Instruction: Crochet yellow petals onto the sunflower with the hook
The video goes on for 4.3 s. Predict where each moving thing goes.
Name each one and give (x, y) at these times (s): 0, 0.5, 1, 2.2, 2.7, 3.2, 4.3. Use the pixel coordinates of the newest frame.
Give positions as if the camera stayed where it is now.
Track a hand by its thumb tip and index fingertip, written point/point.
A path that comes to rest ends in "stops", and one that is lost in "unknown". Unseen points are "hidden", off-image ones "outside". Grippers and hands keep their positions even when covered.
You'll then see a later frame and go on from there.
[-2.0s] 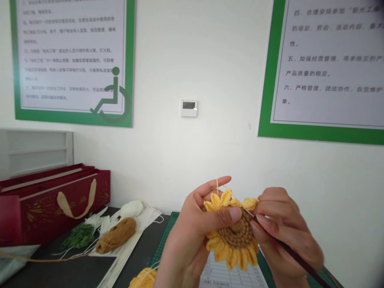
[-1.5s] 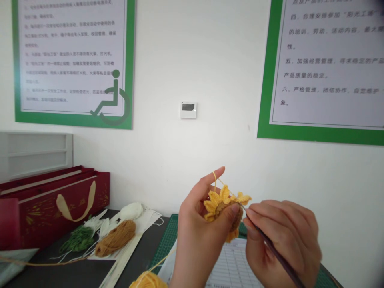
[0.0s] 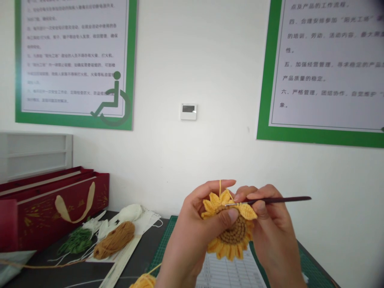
yellow and brown crocheted sunflower: (230, 226) (237, 229) (231, 228) (230, 243) (228, 238) (229, 235) (236, 241)
dark-handled crochet hook: (270, 201) (280, 209) (269, 207) (267, 206) (255, 199) (270, 203) (288, 199)
left hand: (243, 211)/(233, 184) (233, 208)/(234, 210) (249, 212)/(227, 174) (259, 236)/(238, 180) (250, 234)/(248, 197) (240, 217)/(229, 178) (235, 204)/(230, 186)
right hand: (257, 201)/(253, 203) (263, 202)/(260, 204) (257, 203)/(254, 206) (261, 210)/(254, 213) (252, 194)/(248, 209) (251, 203)/(247, 204) (270, 204)/(264, 206)

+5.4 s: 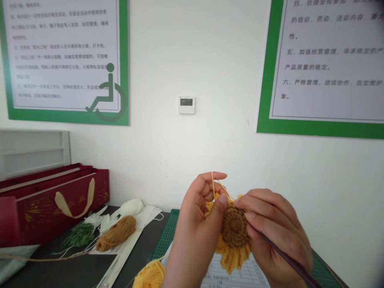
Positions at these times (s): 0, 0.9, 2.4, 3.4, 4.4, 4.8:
yellow and brown crocheted sunflower: (234, 228) (232, 211) (260, 222) (251, 220) (230, 207) (230, 214)
dark-handled crochet hook: (282, 254) (269, 237) (250, 202) (259, 201) (261, 227) (302, 204)
left hand: (230, 192)/(226, 177) (245, 214)/(239, 179) (253, 209)/(236, 177) (231, 198)/(227, 174) (245, 194)/(221, 169) (233, 199)/(226, 174)
right hand: (247, 221)/(243, 226) (255, 224)/(257, 232) (257, 197)/(253, 203) (253, 198)/(249, 195) (244, 204)/(243, 216) (268, 199)/(262, 197)

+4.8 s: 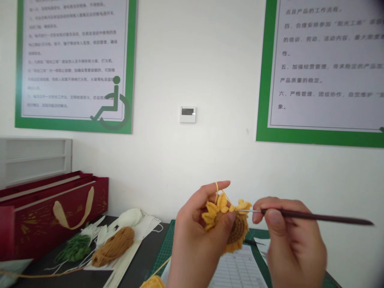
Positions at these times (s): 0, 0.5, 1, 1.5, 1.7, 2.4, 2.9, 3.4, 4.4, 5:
yellow and brown crocheted sunflower: (233, 226) (231, 232) (233, 239) (234, 241) (233, 240) (238, 256) (231, 232) (235, 231) (236, 227) (245, 243)
dark-handled crochet hook: (303, 216) (263, 206) (281, 220) (272, 210) (266, 205) (268, 204) (261, 202) (271, 202) (263, 201) (262, 210)
left hand: (235, 210)/(228, 185) (240, 211)/(229, 188) (252, 217)/(230, 184) (257, 219)/(235, 184) (254, 219)/(233, 183) (263, 253)/(249, 200) (250, 223)/(231, 185) (244, 216)/(225, 178) (230, 205)/(224, 185) (223, 222)/(232, 201)
right hand: (270, 210)/(264, 208) (255, 202)/(251, 208) (252, 215)/(253, 214) (259, 210)/(256, 213) (261, 207)/(254, 213) (271, 201)/(262, 216) (253, 194)/(252, 215) (259, 198)/(254, 209) (240, 206)/(239, 205) (241, 219)/(240, 223)

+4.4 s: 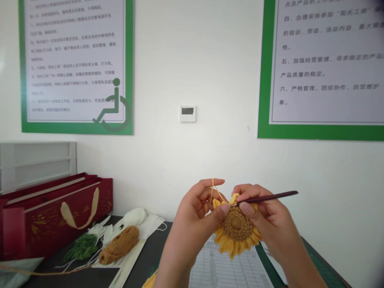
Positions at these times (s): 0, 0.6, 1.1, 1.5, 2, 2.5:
yellow and brown crocheted sunflower: (238, 225) (246, 240) (254, 242) stops
dark-handled crochet hook: (264, 198) (264, 207) (281, 216) (283, 214) (276, 207) (287, 210)
left hand: (230, 203)/(225, 184) (225, 220)/(233, 199) (231, 223)/(242, 197) (231, 222)/(252, 201) (237, 215)/(237, 187) (242, 213)/(229, 178)
right hand: (241, 203)/(240, 203) (243, 217)/(242, 220) (256, 222)/(255, 227) (253, 220)/(251, 224) (258, 214)/(257, 215) (264, 208)/(264, 208)

